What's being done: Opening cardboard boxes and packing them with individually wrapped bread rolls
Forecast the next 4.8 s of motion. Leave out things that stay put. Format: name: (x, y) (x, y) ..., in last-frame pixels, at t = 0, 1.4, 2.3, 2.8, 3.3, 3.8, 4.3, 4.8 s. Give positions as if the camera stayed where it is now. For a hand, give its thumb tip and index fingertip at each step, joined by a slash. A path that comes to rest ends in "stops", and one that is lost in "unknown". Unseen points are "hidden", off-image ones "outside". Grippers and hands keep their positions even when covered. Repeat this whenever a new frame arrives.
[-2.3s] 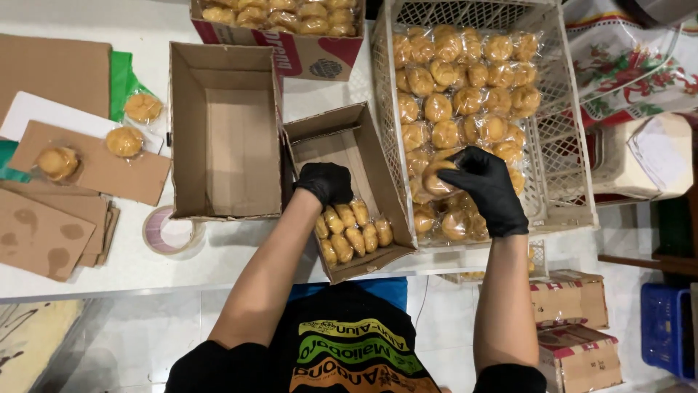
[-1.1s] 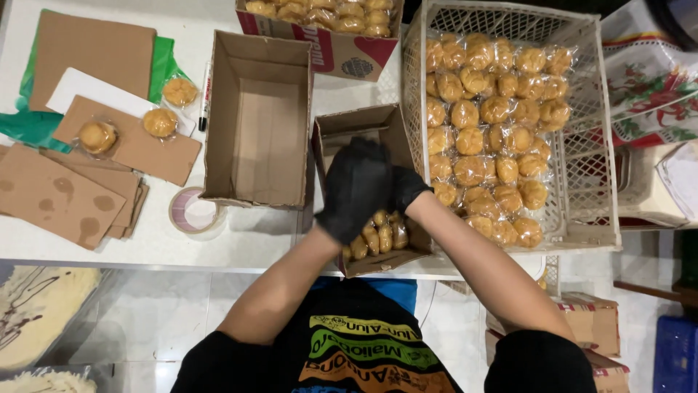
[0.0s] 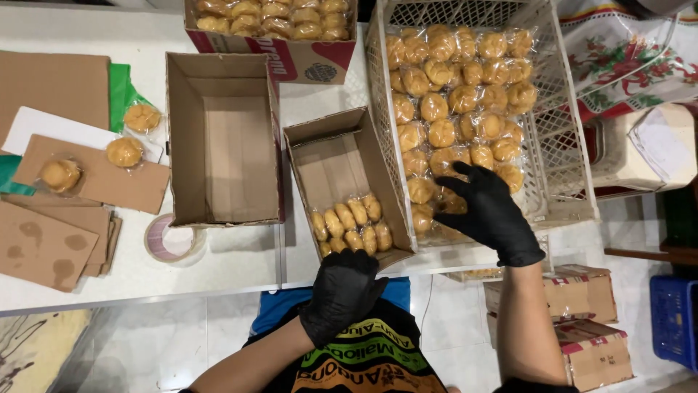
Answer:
wrapped bread roll: hidden (489, 215) (337, 251) hidden hidden hidden hidden hidden
wrapped bread roll: hidden (525, 196) (403, 237) (361, 170) hidden hidden hidden hidden
wrapped bread roll: hidden hidden hidden hidden hidden hidden (430, 181) (343, 176)
left hand: (385, 279)/(367, 266) (392, 286)/(388, 251) (346, 265)/(324, 197) (356, 175)/(346, 137) (328, 186)/(328, 154) (333, 184)/(327, 162) (349, 203)/(337, 182) (344, 192)/(333, 169)
right hand: (435, 214)/(436, 179) (508, 212)/(511, 177) (391, 268)/(378, 194) (348, 178)/(357, 144) (328, 195)/(330, 166) (414, 171)/(429, 160) (452, 181)/(446, 163) (336, 182)/(339, 173)

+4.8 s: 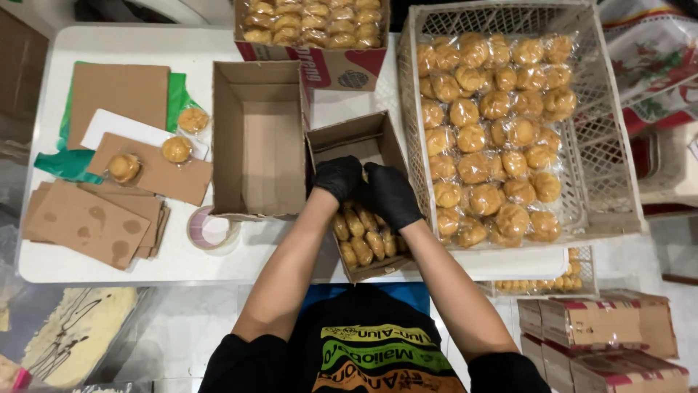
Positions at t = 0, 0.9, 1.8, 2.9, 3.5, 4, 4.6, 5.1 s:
wrapped bread roll: (368, 175) hidden hidden hidden hidden hidden (364, 192) (364, 192)
wrapped bread roll: hidden (491, 190) (367, 171) hidden hidden hidden (377, 189) (377, 189)
wrapped bread roll: hidden hidden hidden (493, 201) (368, 170) (379, 177) (391, 186) (391, 186)
left hand: (369, 192)/(359, 170) (374, 187)/(364, 176) (363, 189)/(358, 161) (378, 188)/(364, 176) (379, 190)/(362, 171) (401, 208)/(376, 195) (372, 277)/(382, 268) (379, 270)/(384, 262)
right hand: (361, 181)/(364, 173) (473, 193)/(495, 172) (352, 183)/(361, 180) (520, 200)/(524, 150) (371, 175)/(360, 160) (365, 185)/(361, 173) (355, 189)/(351, 175) (339, 205)/(335, 171)

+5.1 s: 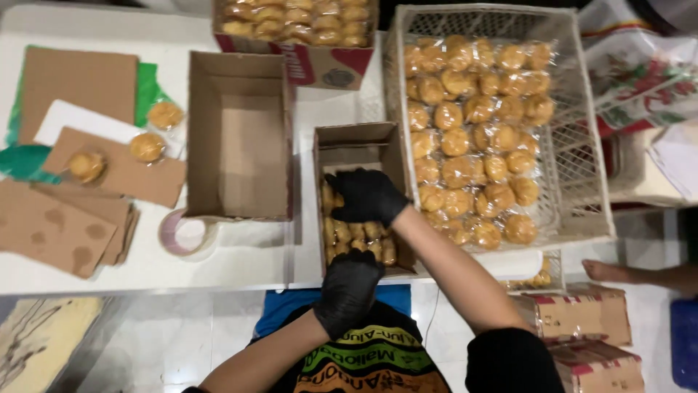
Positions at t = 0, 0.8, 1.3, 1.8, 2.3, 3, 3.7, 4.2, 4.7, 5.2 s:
wrapped bread roll: hidden (514, 195) (392, 233) (336, 182) hidden hidden hidden hidden (323, 195) (314, 192)
wrapped bread roll: (525, 191) (531, 188) (408, 210) (384, 250) (372, 260) stops
left hand: (371, 279)/(375, 271) (385, 271)/(395, 244) (390, 245)/(379, 208) (340, 186)/(333, 156) (365, 156)/(366, 148) (344, 179)/(343, 159) (354, 184)/(362, 163) (345, 175)/(348, 150) (351, 175)/(347, 147) (334, 192)/(335, 162)
right hand: (330, 213)/(325, 177) (511, 200)/(522, 172) (404, 235)/(403, 183) (383, 267)/(370, 240) (341, 241)/(342, 228) (336, 209)/(341, 192) (346, 209)/(347, 196) (346, 221)/(341, 209) (345, 200)/(340, 177) (341, 209)/(346, 195)

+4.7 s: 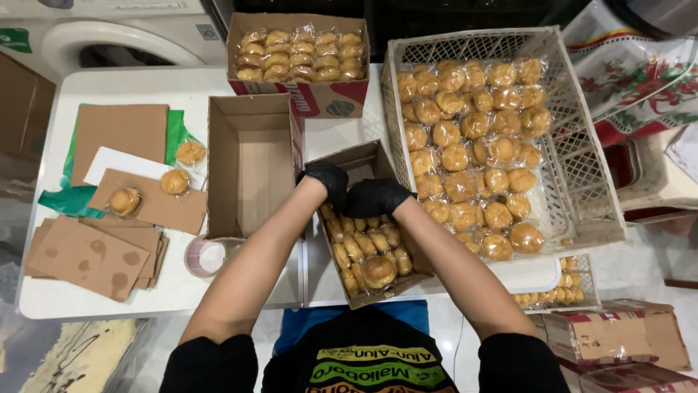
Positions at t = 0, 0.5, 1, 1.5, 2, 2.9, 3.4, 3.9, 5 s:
wrapped bread roll: (378, 272) (378, 272) (378, 258) (378, 241) (354, 193) hidden hidden (339, 212) (339, 212)
wrapped bread roll: hidden hidden hidden hidden hidden (459, 217) (450, 211) (449, 203) (351, 204)
left hand: (354, 192)/(350, 167) (339, 209)/(340, 181) (339, 206)/(338, 181) (339, 215)/(336, 190) (348, 199)/(339, 175) (351, 200)/(352, 171) (352, 207)/(352, 175) (351, 202)/(354, 176) (352, 199)/(351, 174)
right hand: (350, 215)/(344, 195) (343, 222)/(349, 210) (363, 285)/(368, 260) (367, 256)/(364, 227) (351, 207)/(358, 186) (335, 196)/(336, 189) (424, 209)/(434, 196) (440, 218)/(434, 187) (353, 208)/(356, 194)

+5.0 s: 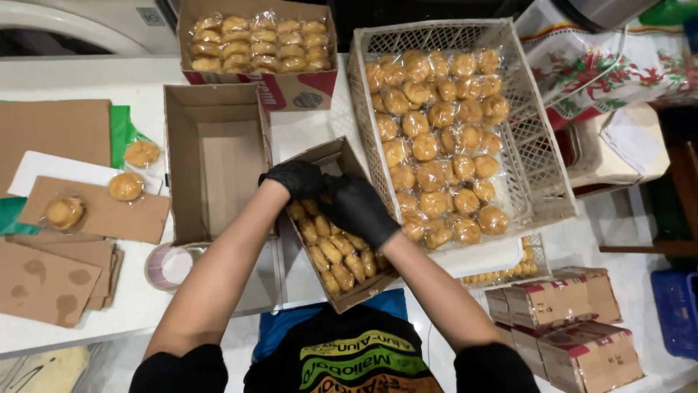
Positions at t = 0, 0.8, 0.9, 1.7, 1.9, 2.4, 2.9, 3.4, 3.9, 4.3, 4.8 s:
wrapped bread roll: hidden (430, 171) (407, 173) (329, 180) (330, 182) (332, 186) (329, 186) hidden hidden hidden hidden
wrapped bread roll: hidden hidden hidden hidden hidden hidden (449, 204) (405, 197) (370, 192) (346, 188) hidden
left hand: (326, 192)/(323, 167) (333, 203)/(327, 173) (334, 203)/(327, 174) (330, 202)/(327, 174) (327, 200)/(327, 168) (342, 198)/(325, 178) (341, 195)/(323, 176) (346, 194)/(338, 165) (378, 192)/(373, 163) (345, 201)/(339, 175) (357, 220)/(338, 188)
right hand: (330, 201)/(332, 187) (440, 155)/(437, 145) (408, 173)/(409, 148) (327, 195)/(324, 176) (334, 193)/(334, 173) (435, 239)/(430, 225) (450, 203)/(435, 173) (318, 175)/(321, 164) (333, 170)/(337, 175) (434, 144)/(469, 118) (423, 147)/(447, 124)

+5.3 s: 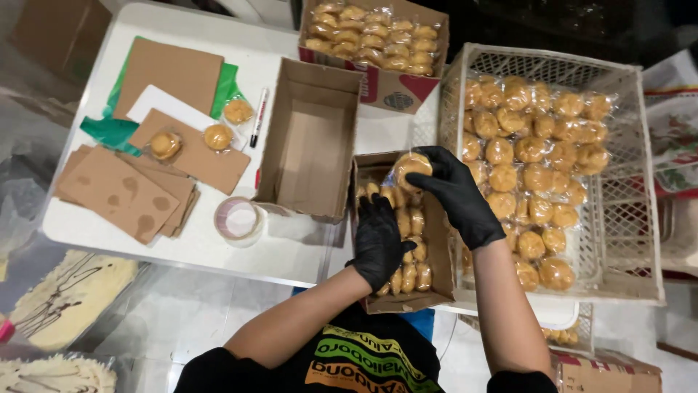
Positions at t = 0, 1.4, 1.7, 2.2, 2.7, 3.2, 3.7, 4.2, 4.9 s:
wrapped bread roll: (412, 170) (365, 178) (364, 176) (359, 180) (362, 181) stops
left hand: (420, 246)/(387, 198) (405, 251)/(402, 220) (405, 254)/(403, 226) (438, 261)/(431, 233) (413, 312)/(408, 313) (401, 309)/(403, 306) (399, 309)/(400, 306) (418, 309)/(418, 273) (244, 138)/(226, 121)
right hand: (408, 180)/(418, 151) (358, 178)/(363, 173) (359, 188)/(366, 168) (355, 190)/(364, 183) (363, 178)/(368, 187) (395, 190)/(372, 178) (383, 218)/(378, 192) (397, 212)/(387, 183) (459, 267)/(454, 251)

